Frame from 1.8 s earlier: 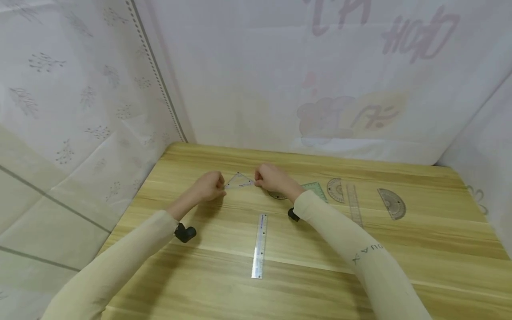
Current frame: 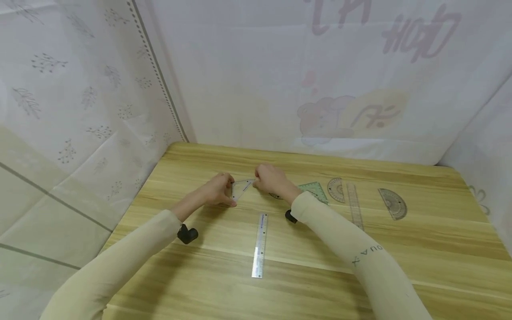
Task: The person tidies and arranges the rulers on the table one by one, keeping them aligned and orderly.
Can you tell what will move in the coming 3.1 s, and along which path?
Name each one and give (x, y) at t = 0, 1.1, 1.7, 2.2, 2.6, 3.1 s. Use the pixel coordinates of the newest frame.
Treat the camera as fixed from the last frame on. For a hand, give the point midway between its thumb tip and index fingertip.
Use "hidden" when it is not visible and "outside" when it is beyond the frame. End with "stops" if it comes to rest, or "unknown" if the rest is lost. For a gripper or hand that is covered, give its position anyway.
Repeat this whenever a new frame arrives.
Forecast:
clear bluish triangle ruler: (241, 188) (238, 186) (241, 186) (242, 188) (241, 186) (254, 185)
left hand: (227, 194) (226, 194) (227, 193) (228, 193) (227, 192) (238, 190)
right hand: (248, 182) (245, 183) (249, 180) (251, 183) (250, 181) (264, 179)

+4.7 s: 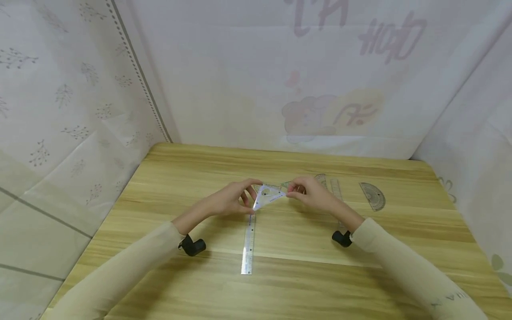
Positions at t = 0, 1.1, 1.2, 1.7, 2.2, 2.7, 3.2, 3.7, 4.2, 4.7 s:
clear bluish triangle ruler: (268, 195) (287, 218) (286, 221) (289, 231) (291, 238) stops
left hand: (252, 199) (269, 222) (269, 225) (272, 233) (275, 237) (275, 241) (274, 236) stops
right hand: (282, 197) (303, 222) (304, 226) (307, 239) (308, 248) (307, 253) (305, 251) stops

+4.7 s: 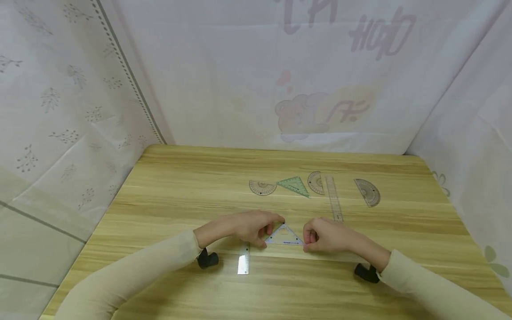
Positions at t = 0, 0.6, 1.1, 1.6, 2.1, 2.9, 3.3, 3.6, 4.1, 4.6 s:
left hand: (269, 235) (256, 220) (245, 210) (240, 201) (239, 197) (242, 190) (244, 189) stops
right hand: (301, 248) (297, 226) (293, 218) (287, 208) (280, 201) (269, 191) stops

